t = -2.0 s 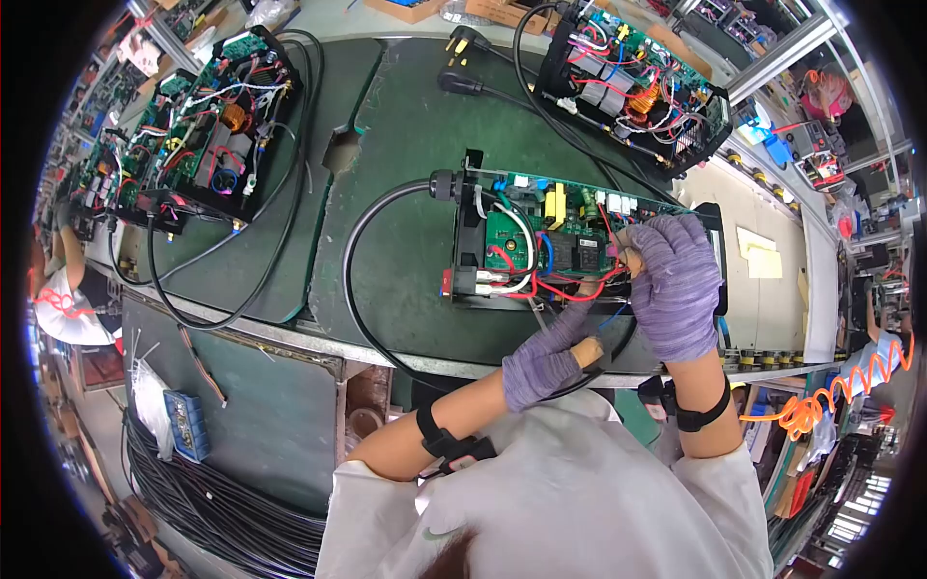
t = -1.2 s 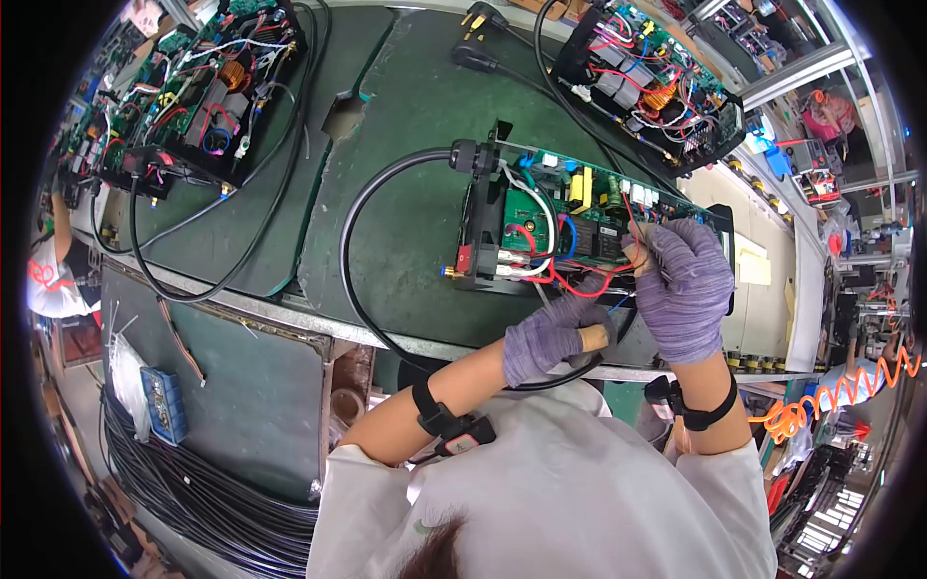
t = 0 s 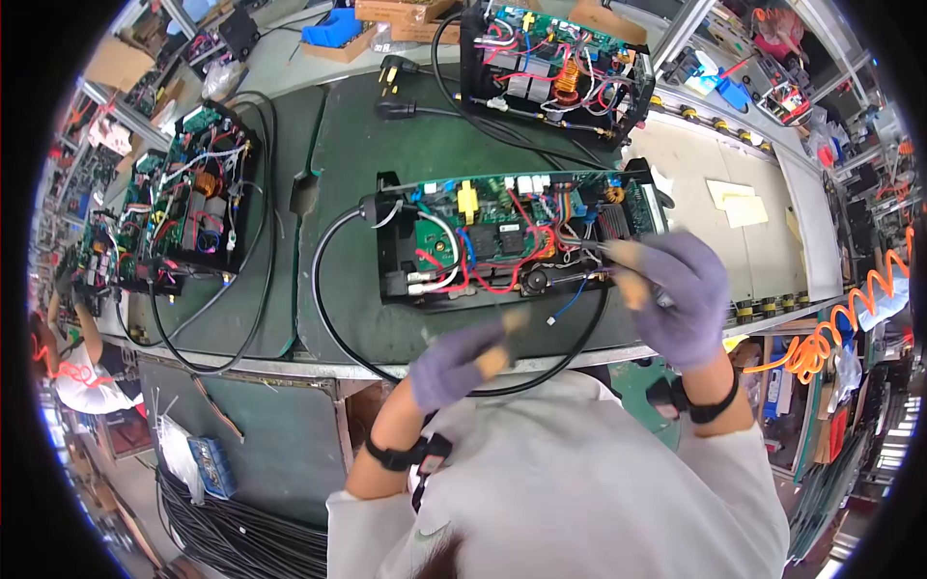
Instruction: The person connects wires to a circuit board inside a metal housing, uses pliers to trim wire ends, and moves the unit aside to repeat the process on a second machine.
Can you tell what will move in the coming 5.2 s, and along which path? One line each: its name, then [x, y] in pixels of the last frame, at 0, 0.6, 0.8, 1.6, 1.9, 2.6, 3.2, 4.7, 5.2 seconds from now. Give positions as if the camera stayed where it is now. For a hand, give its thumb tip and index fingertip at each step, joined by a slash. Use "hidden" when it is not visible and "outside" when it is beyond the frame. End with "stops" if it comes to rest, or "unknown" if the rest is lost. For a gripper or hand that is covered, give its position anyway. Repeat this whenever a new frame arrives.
open black metal machine housing with circuit boards and wiring: [519, 234] [516, 236] [514, 228] [499, 186] [505, 190] [512, 190] [510, 187] [492, 255] [485, 261]
left hand: [494, 372]/[506, 346] [442, 296]/[423, 270] [437, 302]/[422, 273] [407, 241]/[379, 197] [413, 248]/[377, 206] [418, 245]/[379, 193] [416, 242]/[378, 190] [384, 289]/[380, 250] [383, 276]/[355, 205]
right hand: [627, 271]/[625, 251] [610, 279]/[619, 244] [615, 273]/[623, 236] [570, 204]/[579, 198] [570, 215]/[573, 217] [562, 215]/[570, 214] [586, 227]/[591, 211] [606, 248]/[613, 218] [590, 244]/[580, 194]

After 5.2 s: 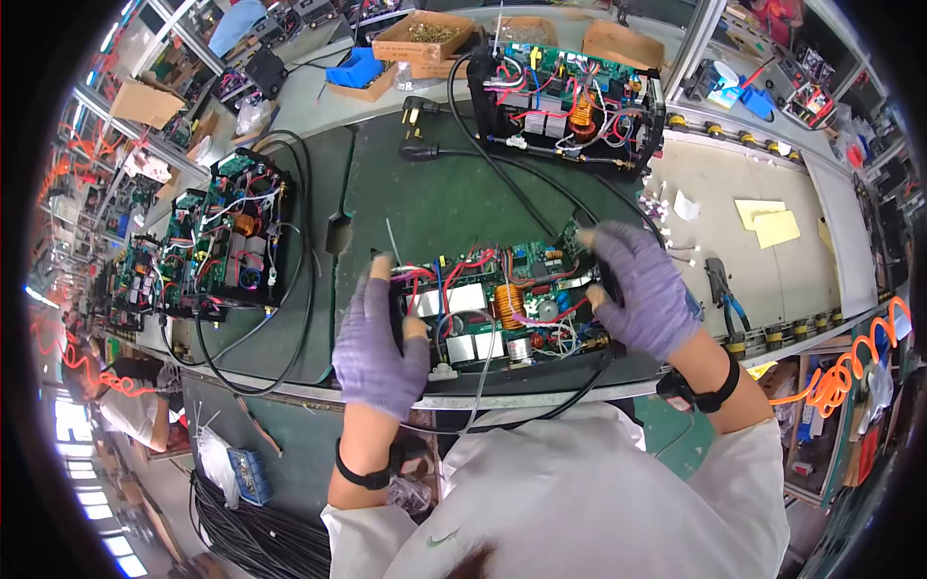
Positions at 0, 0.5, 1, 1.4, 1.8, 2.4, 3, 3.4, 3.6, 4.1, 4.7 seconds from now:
left hand: [402, 322]/[375, 261] [514, 325]/[509, 299] [514, 326]/[506, 314] [515, 333]/[510, 318] [518, 336]/[514, 315] [488, 367]/[479, 335] [485, 376]/[472, 353] stops
right hand: [597, 290]/[586, 242] [554, 310]/[552, 297] [554, 323]/[542, 306] [543, 328]/[539, 311] [545, 333]/[547, 315] [568, 290]/[562, 283] [558, 280]/[562, 274] [556, 283]/[558, 276] [559, 280]/[559, 272] [560, 275]/[564, 269] [555, 283]/[558, 276]

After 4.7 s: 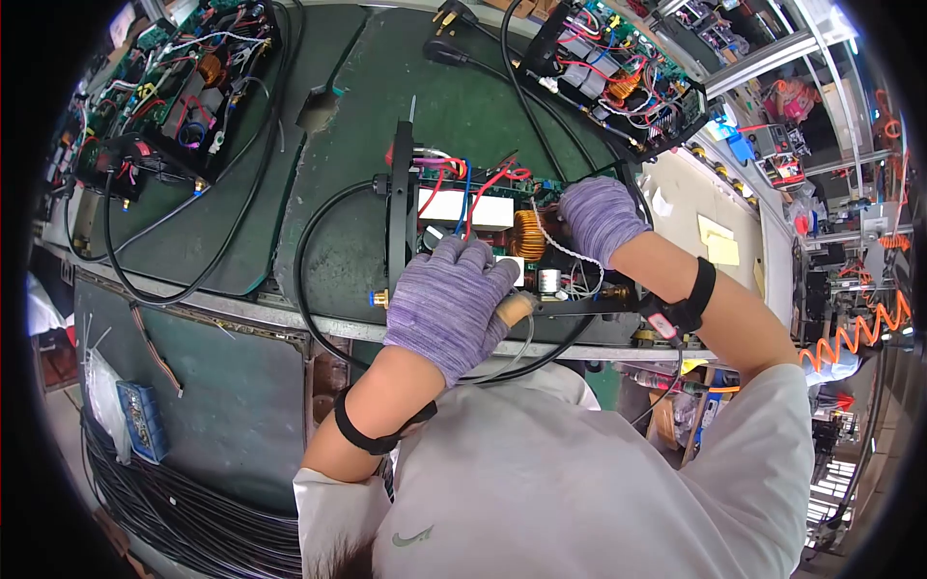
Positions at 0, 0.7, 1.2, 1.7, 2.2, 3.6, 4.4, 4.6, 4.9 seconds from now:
left hand: [517, 305]/[502, 271] [537, 271]/[543, 209] [557, 235]/[558, 211] [521, 245]/[514, 227] [528, 265]/[525, 240] [573, 249]/[567, 235] [571, 199]/[573, 181] [569, 186]/[559, 179] [561, 211]/[554, 194]
right hand: [578, 226]/[579, 221] [674, 217]/[672, 194] [672, 245]/[668, 225] [617, 297]/[597, 288] [632, 199]/[617, 197] [612, 241]/[605, 223] [594, 213]/[595, 204] [586, 208]/[589, 201] [582, 213]/[581, 203]

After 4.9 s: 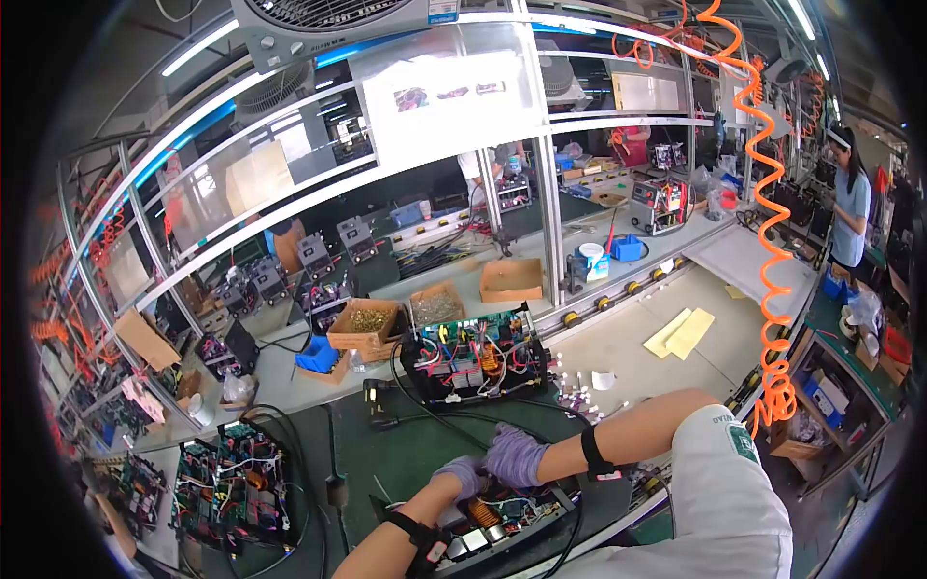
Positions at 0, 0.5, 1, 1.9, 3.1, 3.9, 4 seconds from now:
left hand: [492, 483]/[487, 473] [481, 476]/[477, 462] [481, 480]/[473, 469] [487, 483]/[473, 481] [410, 545]/[386, 522] stops
right hand: [505, 475]/[501, 469] [488, 471]/[485, 454] [495, 480]/[496, 465] [500, 471]/[493, 468] [514, 477]/[514, 464] [504, 473]/[504, 471] [505, 472]/[505, 470]

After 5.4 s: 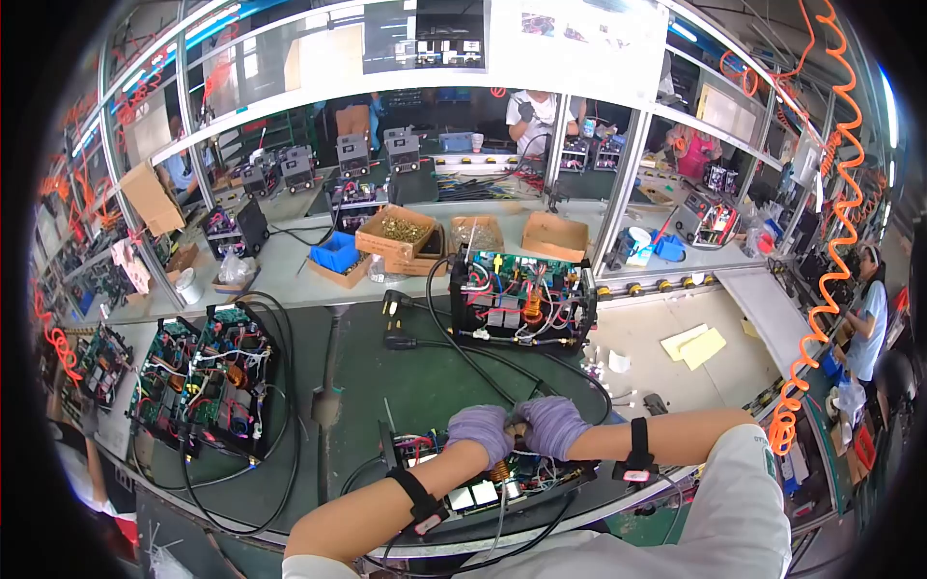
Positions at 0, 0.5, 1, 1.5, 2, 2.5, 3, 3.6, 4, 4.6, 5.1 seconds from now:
open black metal machine housing with circuit boards and wiring: [490, 472] [490, 472] [479, 465] [479, 466] [485, 464] [490, 468] [498, 470] [503, 472] [504, 474] [512, 477] [477, 466]
left hand: [522, 430]/[497, 431] [493, 453]/[489, 435] [410, 481]/[375, 446] [408, 479]/[376, 448] [407, 480]/[377, 448] [410, 482]/[380, 449] [410, 481]/[382, 450] [409, 481]/[382, 450] [410, 481]/[383, 450] [410, 481]/[383, 450] [406, 477]/[376, 452]
right hand: [517, 436]/[518, 423] [517, 434]/[522, 422] [532, 428]/[532, 422] [520, 427]/[528, 421] [517, 426]/[526, 423] [517, 429]/[527, 424] [519, 428]/[527, 425] [521, 428]/[528, 422] [519, 428]/[525, 426] [524, 430]/[534, 431] [539, 403]/[537, 388]

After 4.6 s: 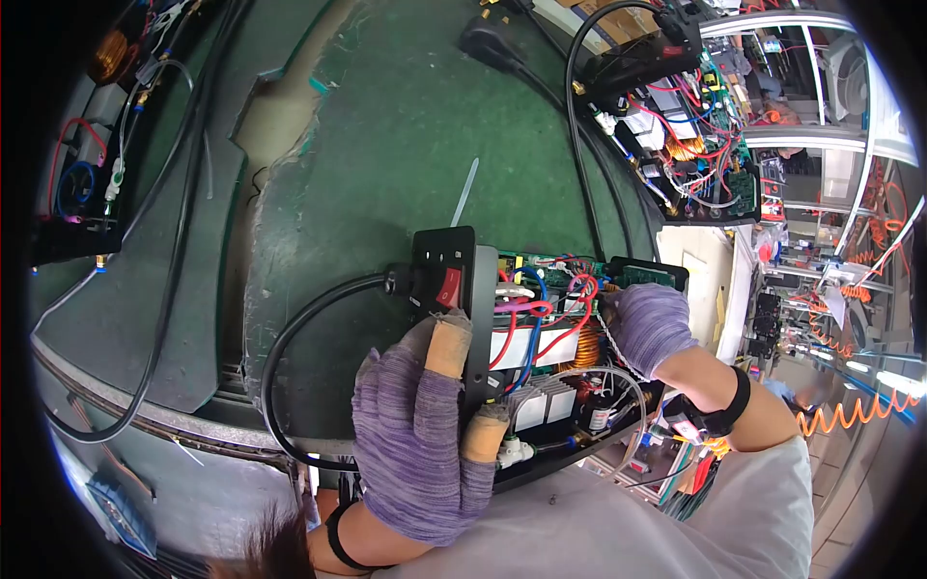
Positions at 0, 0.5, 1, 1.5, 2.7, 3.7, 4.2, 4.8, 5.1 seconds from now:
open black metal machine housing with circuit boards and wiring: [547, 352] [557, 355] [572, 357] [572, 357] [572, 357] [572, 357] [572, 357] [564, 356] [562, 355]
left hand: [498, 415]/[451, 324] [499, 411]/[430, 328] [383, 510]/[300, 457] [437, 543]/[371, 521] [694, 515]/[725, 490] [658, 482]/[677, 465] [640, 481]/[654, 483] [528, 429]/[524, 381] [517, 431]/[508, 379]
right hand: [612, 309]/[613, 310] [703, 329]/[703, 301] [691, 328]/[693, 319] [635, 367]/[638, 359] [749, 386]/[761, 379] [691, 479]/[709, 465] [661, 474]/[672, 465] [631, 298]/[629, 287] [623, 311]/[623, 295]

